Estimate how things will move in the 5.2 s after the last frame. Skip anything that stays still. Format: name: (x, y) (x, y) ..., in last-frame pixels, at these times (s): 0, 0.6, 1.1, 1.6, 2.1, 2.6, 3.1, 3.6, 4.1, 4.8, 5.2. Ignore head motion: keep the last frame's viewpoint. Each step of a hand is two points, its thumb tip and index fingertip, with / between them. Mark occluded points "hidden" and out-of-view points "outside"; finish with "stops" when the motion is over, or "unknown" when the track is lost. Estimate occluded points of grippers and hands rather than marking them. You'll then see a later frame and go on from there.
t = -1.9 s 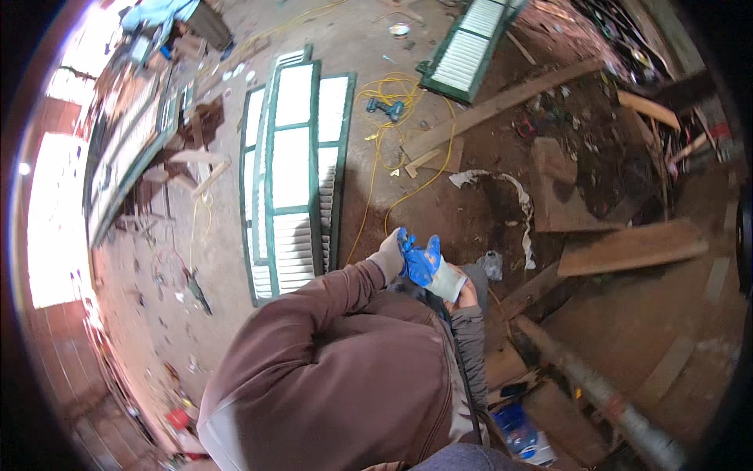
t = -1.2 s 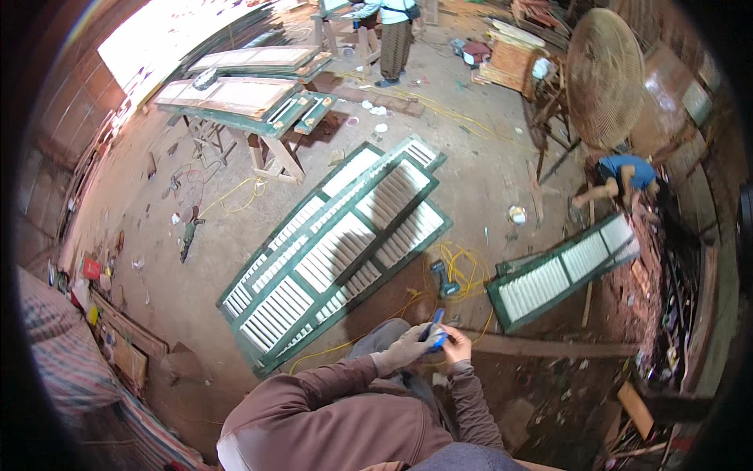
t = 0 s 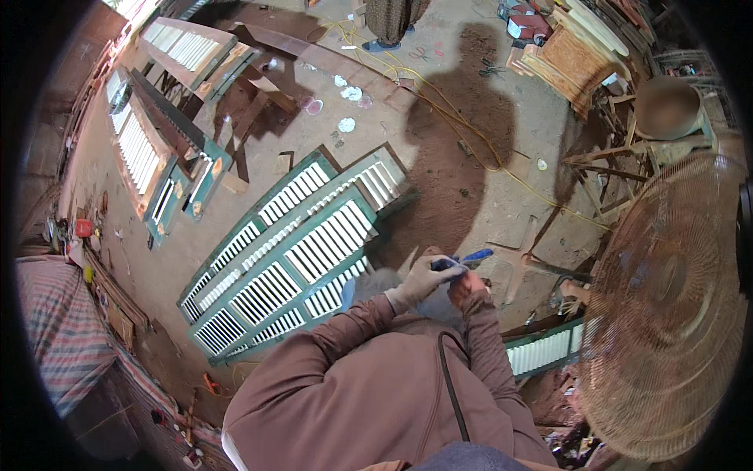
left hand: (457, 273)/(460, 271) (448, 54)/(445, 47) outside outside outside outside outside outside outside (190, 37)/(181, 45) (189, 36)/(182, 45)
right hand: (456, 266)/(450, 272) (425, 57)/(423, 52) (360, 8)/(358, 15) outside outside outside outside outside outside (184, 12)/(182, 15) (148, 46)/(148, 50)

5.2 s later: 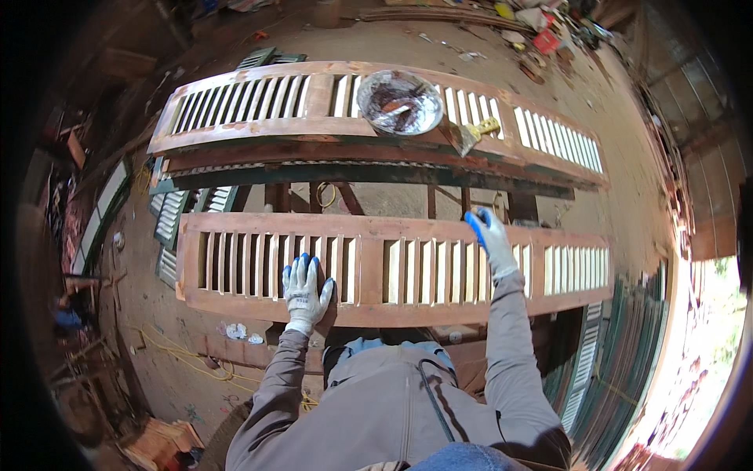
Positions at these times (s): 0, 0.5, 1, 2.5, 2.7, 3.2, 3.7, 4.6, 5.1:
metal bowl of brown putty: (400, 102) (400, 102) (400, 102) (378, 124) (382, 127) (391, 135) (397, 277) (293, 318) (302, 322)
yellow-handled putty knife: (473, 133) (473, 133) (475, 134) (475, 135) (495, 153) (509, 183) (533, 227) (274, 360) (278, 347)
thin flat mixing stick: (397, 112) (397, 112) hidden (334, 94) (333, 105) hidden hidden (304, 387) (263, 398)
left hand: (328, 282)/(313, 259) (380, 138)/(368, 119) (383, 98)/(375, 95) (352, 103)/(348, 109) (347, 109)/(347, 120) (350, 137)/(359, 144) (344, 292)/(356, 294) (284, 357)/(273, 348) (283, 355)/(267, 346)
right hand: (469, 215)/(474, 211) (464, 141)/(479, 153) (470, 141)/(481, 154) (468, 152)/(469, 150) (481, 173)/(480, 164) (496, 188)/(489, 172) (528, 219)/(523, 196) (296, 340)/(273, 332) (296, 337)/(282, 328)

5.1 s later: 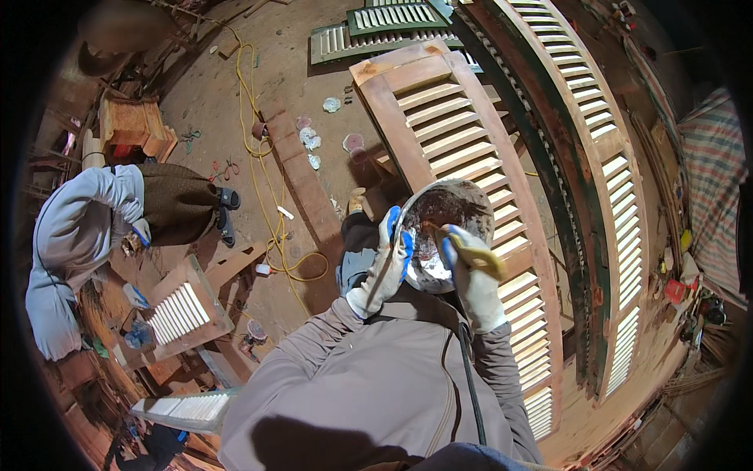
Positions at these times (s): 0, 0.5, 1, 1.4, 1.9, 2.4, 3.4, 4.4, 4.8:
metal bowl of brown putty: (442, 233) (325, 169) (287, 159) (302, 154) (299, 142) (298, 133) (298, 114) (334, 111) (346, 139)
yellow-handled putty knife: (464, 248) (449, 138) (396, 140) (391, 132) (423, 119) (449, 105) (406, 110) (393, 357) (385, 345)
thin flat mixing stick: (316, 230) (271, 196) (238, 186) (248, 177) (244, 163) (243, 150) (235, 124) (250, 83) (256, 94)
left hand: (405, 234)/(393, 207) (277, 187)/(286, 182) (244, 178)/(257, 177) (255, 168)/(271, 166) (254, 155)/(270, 152) (252, 142)/(265, 142) (249, 120)/(269, 118) (258, 101)/(281, 81) (275, 109)/(305, 97)
right hand: (450, 246)/(453, 227) (431, 148)/(428, 122) (403, 126)/(394, 109) (393, 117)/(385, 104) (419, 109)/(414, 92) (450, 97)/(445, 81) (415, 102)/(412, 88) (409, 354)/(426, 344) (406, 337)/(424, 327)

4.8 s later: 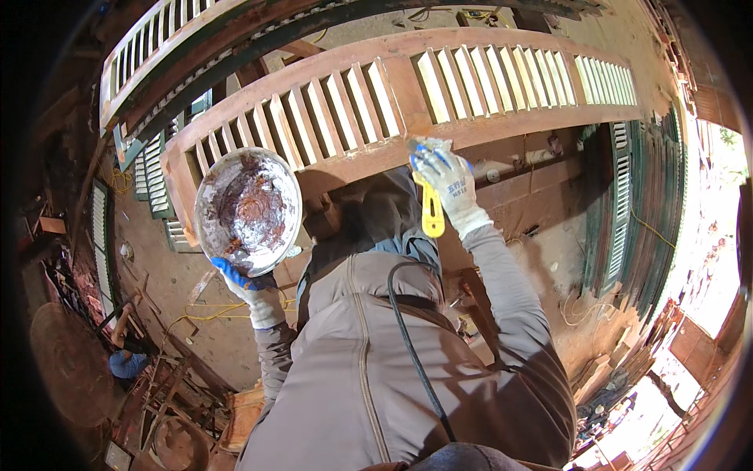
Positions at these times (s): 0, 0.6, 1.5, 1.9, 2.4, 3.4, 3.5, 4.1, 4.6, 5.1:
metal bowl of brown putty: (248, 212) (227, 235) (226, 242) (236, 252) (239, 253) (347, 155) (352, 153) (447, 104) (392, 127) (420, 115)
yellow-handled putty knife: (429, 195) (431, 177) (390, 177) (360, 192) (335, 191) (324, 176) (330, 174) (566, 133) (534, 151) (547, 144)
thin flat mixing stick: (209, 277) (195, 304) (208, 306) (222, 314) (229, 314) hidden hidden hidden (365, 179) hidden
left hand: (219, 262)/(217, 242) (202, 289)/(204, 265) (208, 292)/(211, 271) (222, 299)/(223, 282) (231, 300)/(228, 285) (307, 222)/(293, 201) (310, 217)/(299, 197) (439, 128)/(403, 123) (388, 161)/(359, 155) (394, 145)/(371, 140)
right hand: (424, 175)/(416, 159) (450, 151)/(438, 134) (383, 164)/(366, 152) (352, 181)/(335, 169) (326, 183)/(312, 171) (348, 181)/(344, 158) (356, 177)/(352, 155) (555, 125)/(552, 109) (527, 139)/(517, 128) (538, 128)/(532, 117)

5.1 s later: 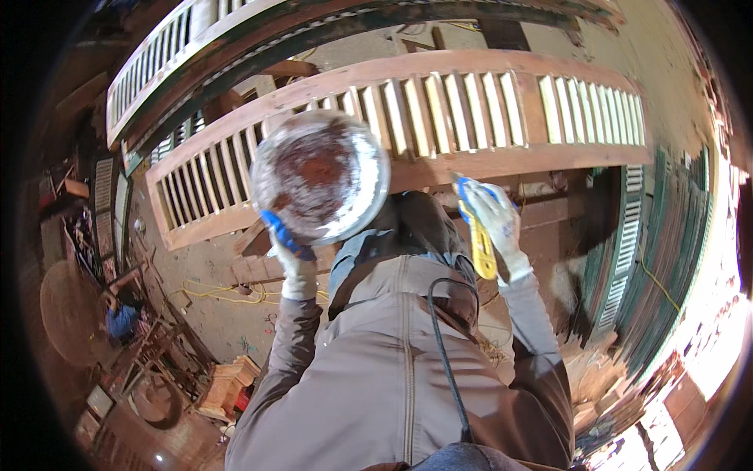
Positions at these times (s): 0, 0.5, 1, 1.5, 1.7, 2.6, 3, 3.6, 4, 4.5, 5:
metal bowl of brown putty: (320, 177) (390, 170) (344, 167) (299, 170) (300, 169) (294, 168) (289, 164) (301, 154) (302, 150) (308, 153) (329, 147)
yellow-handled putty knife: (476, 231) (419, 169) (513, 226) (485, 222) (495, 213) (481, 225) (518, 209) (516, 218) (514, 214) (540, 207) (541, 203)
thin flat mixing stick: hidden hidden hidden hidden hidden hidden hidden (233, 216) (231, 214) (238, 220) (255, 215)
left hand: (269, 223)/(265, 205) (344, 193)/(337, 157) (289, 207)/(291, 189) (262, 223)/(248, 202) (263, 219)/(253, 197) (254, 215)/(247, 194) (255, 215)/(246, 191) (270, 209)/(251, 183) (265, 203)/(253, 178) (271, 207)/(255, 185) (290, 203)/(273, 178)
right hand: (470, 206)/(466, 188) (399, 174)/(399, 162) (496, 213)/(498, 192) (496, 198)/(483, 180) (495, 195)/(486, 177) (480, 206)/(472, 188) (520, 191)/(516, 176) (530, 192)/(516, 178) (525, 195)/(515, 175) (541, 191)/(534, 171) (544, 187)/(543, 167)

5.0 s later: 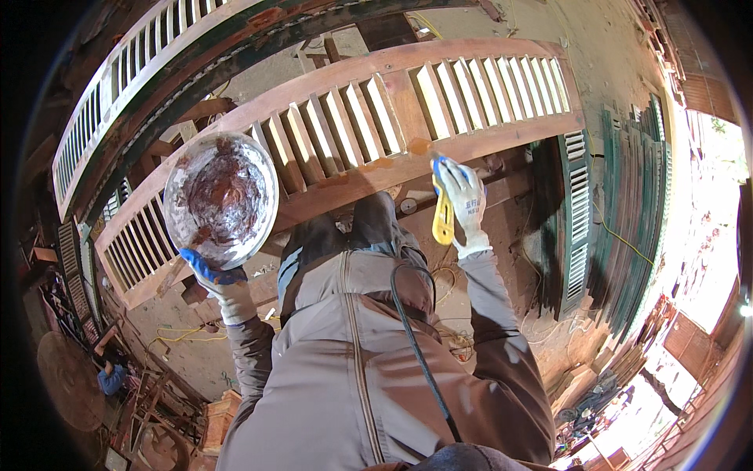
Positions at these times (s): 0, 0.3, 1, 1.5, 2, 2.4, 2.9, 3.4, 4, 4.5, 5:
metal bowl of brown putty: (220, 200) (224, 197) (222, 198) (227, 211) (213, 241) (196, 302) (191, 294) (188, 287) (206, 307) (194, 294) (189, 287)
yellow-handled putty knife: (441, 203) (440, 198) (432, 217) (447, 208) (457, 183) (388, 214) (304, 253) (290, 263) (271, 256) (289, 268) (323, 261)
thin flat mixing stick: (173, 276) (175, 272) (178, 277) (190, 289) (194, 319) (205, 365) (192, 358) (190, 352) (215, 369) (197, 358) (186, 357)
left hand: (194, 262)/(183, 238) (191, 255)/(188, 231) (207, 272)/(188, 244) (206, 278)/(196, 251) (199, 303)/(194, 281) (198, 349)/(196, 325) (191, 342)/(190, 322) (187, 338)/(184, 319) (211, 354)/(206, 339) (194, 343)/(189, 326) (195, 334)/(182, 329)
right hand: (444, 185)/(437, 165) (445, 181)/(440, 159) (430, 198)/(416, 180) (459, 178)/(438, 172) (452, 169)/(437, 157) (373, 201)/(353, 186) (297, 236)/(280, 226) (286, 247)/(271, 237) (264, 239)/(250, 227) (281, 252)/(263, 239) (314, 244)/(301, 230)

